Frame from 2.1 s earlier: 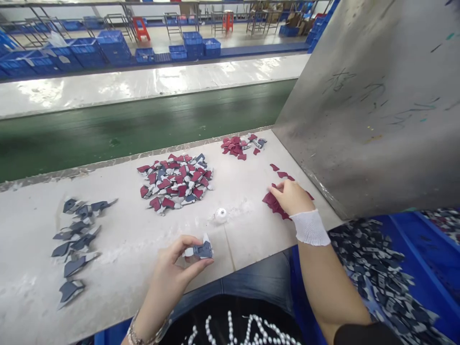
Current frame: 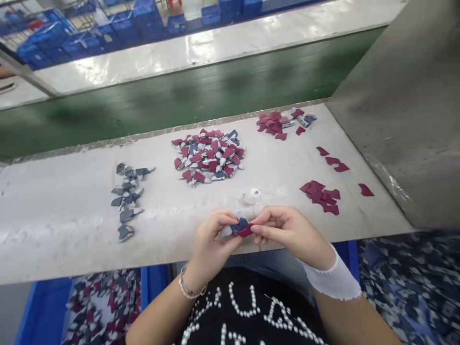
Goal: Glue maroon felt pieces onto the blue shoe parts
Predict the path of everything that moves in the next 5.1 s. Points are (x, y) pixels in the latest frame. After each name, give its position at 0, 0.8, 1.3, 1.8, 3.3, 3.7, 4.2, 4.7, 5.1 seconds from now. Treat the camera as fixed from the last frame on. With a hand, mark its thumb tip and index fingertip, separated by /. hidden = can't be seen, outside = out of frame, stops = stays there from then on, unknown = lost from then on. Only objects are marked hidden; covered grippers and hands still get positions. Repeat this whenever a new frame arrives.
clear plastic glue bottle: (252, 196) (252, 196) (252, 196) (252, 196) (252, 196) (248, 197) (281, 223) (337, 252) (298, 249)
blue and grey shoe part: (239, 226) (240, 221) (243, 233) (243, 231) (207, 172) hidden hidden hidden hidden
maroon felt piece: (246, 231) (244, 220) (250, 236) (246, 232) (209, 175) hidden hidden hidden hidden
blue and grey shoe part: (144, 172) (144, 172) (144, 172) (144, 172) (144, 172) (144, 173) (225, 221) (241, 228) (242, 232)
left hand: (244, 232)/(240, 224) (244, 229)/(243, 217) (250, 245)/(249, 231) (247, 239)/(242, 225) (214, 184)/(212, 172) (153, 168)/(149, 167) (226, 214)/(227, 199) (255, 247)/(236, 209) (262, 250)/(236, 213)
right hand: (253, 229)/(256, 230) (247, 219)/(256, 218) (252, 225)/(248, 231) (253, 228)/(243, 221) (263, 219)/(259, 202) (245, 202)/(243, 190) (273, 227)/(266, 218) (300, 260)/(293, 230) (270, 249)/(276, 233)

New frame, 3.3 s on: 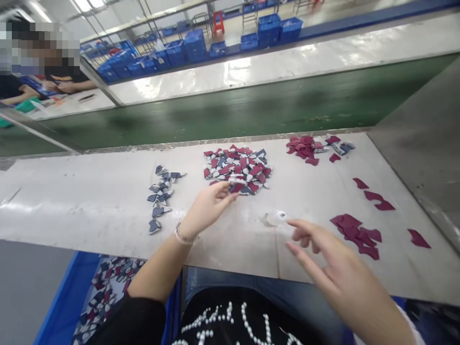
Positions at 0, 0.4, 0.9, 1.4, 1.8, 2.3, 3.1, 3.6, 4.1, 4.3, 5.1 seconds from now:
clear plastic glue bottle: (278, 219) (271, 217) (307, 251) (373, 297) (327, 282) (327, 284) (316, 290) (321, 285) (322, 299) (324, 295) (333, 288)
blue and grey shoe part: (177, 175) (176, 175) (245, 236) (262, 246) (263, 250) (264, 249) (261, 243) (263, 244) (259, 240) stops
left hand: (240, 198)/(238, 186) (185, 173)/(182, 171) (249, 229)/(249, 215) (276, 269)/(259, 227) (284, 274)/(259, 230) (279, 270)/(258, 229) (272, 265)/(257, 226) (274, 264)/(257, 226) (269, 258)/(253, 221) (270, 260)/(255, 223) (271, 256)/(256, 221)
right hand: (289, 242)/(285, 224) (269, 222)/(266, 209) (299, 253)/(290, 242) (329, 294)/(323, 261) (296, 274)/(304, 260) (292, 272)/(308, 274) (284, 277)/(308, 285) (289, 276)/(304, 273) (287, 290)/(311, 293) (285, 282)/(309, 286) (296, 274)/(309, 272)

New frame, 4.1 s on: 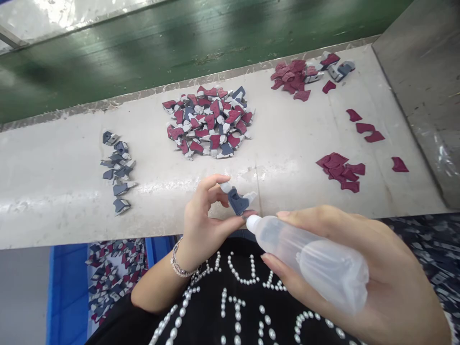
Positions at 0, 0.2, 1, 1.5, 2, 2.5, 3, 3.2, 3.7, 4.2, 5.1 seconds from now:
clear plastic glue bottle: (310, 258) (313, 255) (328, 246) (337, 249) (325, 259) (345, 248) (346, 226) (263, 187) (252, 161) (254, 170) (254, 170)
blue and grey shoe part: (236, 199) (239, 201) (238, 201) (238, 200) (238, 199) (240, 201) (227, 200) (211, 196) (218, 194) (238, 200) (243, 203)
maroon felt piece: hidden hidden hidden hidden hidden hidden hidden hidden hidden (328, 159) (248, 202)
left hand: (250, 216)/(228, 180) (250, 218)/(230, 182) (251, 214)/(230, 180) (252, 214)/(229, 179) (250, 213)/(228, 179) (254, 216)/(232, 181) (245, 209)/(222, 188) (233, 201)/(213, 190) (231, 200)/(220, 191) (244, 206)/(238, 198) (252, 212)/(243, 201)
right hand: (267, 257)/(299, 260) (265, 249)/(296, 252) (279, 238)/(296, 233) (285, 242)/(301, 235) (272, 250)/(304, 251) (284, 240)/(301, 230) (290, 215)/(291, 186) (265, 197)/(265, 173) (253, 173)/(252, 149) (327, 156)/(330, 157) (253, 200)/(261, 203)

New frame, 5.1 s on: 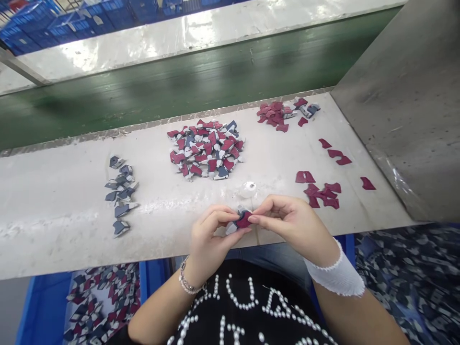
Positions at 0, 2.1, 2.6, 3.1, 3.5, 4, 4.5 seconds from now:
clear plastic glue bottle: (249, 190) (249, 190) (249, 190) (249, 190) (246, 188) (265, 196) (301, 211)
blue and grey shoe part: (239, 220) hidden hidden (177, 161) (166, 175) stops
maroon felt piece: (244, 219) hidden hidden (174, 158) (165, 173) stops
blue and grey shoe part: (124, 209) (124, 209) (124, 209) (124, 209) (130, 204) (140, 198) (211, 199)

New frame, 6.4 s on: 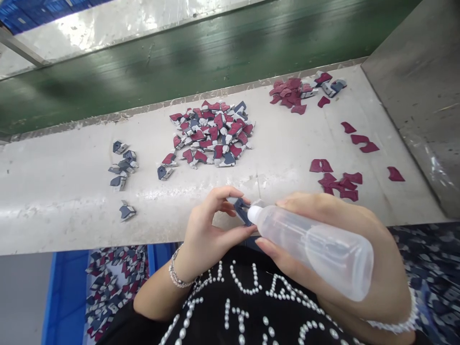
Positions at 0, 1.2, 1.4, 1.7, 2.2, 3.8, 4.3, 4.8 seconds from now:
clear plastic glue bottle: (314, 246) (323, 252) (325, 259) (334, 271) (337, 275) (367, 233) (262, 176) (250, 174)
blue and grey shoe part: (243, 211) (245, 211) (244, 209) (242, 207) (242, 208) (233, 205) (217, 198) (234, 208)
left hand: (259, 227)/(244, 196) (259, 227)/(246, 196) (255, 226)/(244, 195) (254, 223)/(241, 193) (253, 223)/(240, 194) (248, 217)/(231, 192) (230, 207)/(220, 192) (242, 216)/(235, 204)
right hand: (261, 235)/(288, 236) (259, 241)/(290, 242) (263, 244)/(300, 249) (266, 252)/(295, 255) (267, 256)/(297, 255) (291, 223)/(288, 190) (243, 183)/(246, 165) (308, 163)/(312, 165)

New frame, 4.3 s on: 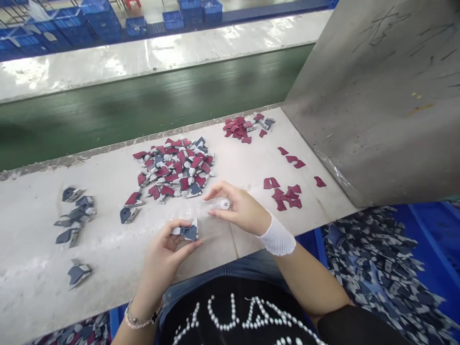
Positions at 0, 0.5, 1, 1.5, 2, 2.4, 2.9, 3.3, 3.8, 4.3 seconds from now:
clear plastic glue bottle: (222, 204) (213, 204) stops
blue and grey shoe part: (188, 231) (203, 239) (204, 238) (209, 239) (211, 233) (211, 231) (211, 233) (210, 240) stops
maroon felt piece: hidden hidden (269, 195) (260, 191) (249, 195) (221, 238) (215, 233) (214, 239) (213, 246) (211, 249)
left hand: (199, 239)/(189, 225) (210, 246)/(203, 235) (212, 244)/(205, 234) (217, 248)/(210, 236) (219, 240)/(211, 231) (216, 238)/(210, 228) (219, 242)/(211, 232) (219, 248)/(211, 239) (217, 254)/(210, 243) (221, 252)/(215, 247)
right hand: (207, 214)/(206, 197) (261, 183)/(264, 185) (272, 200)/(270, 196) (257, 195)/(261, 196) (249, 197)/(251, 197) (227, 239)/(221, 237) (217, 235)/(227, 235) (216, 238)/(217, 228) (214, 237)/(212, 241) (222, 245)/(206, 249)

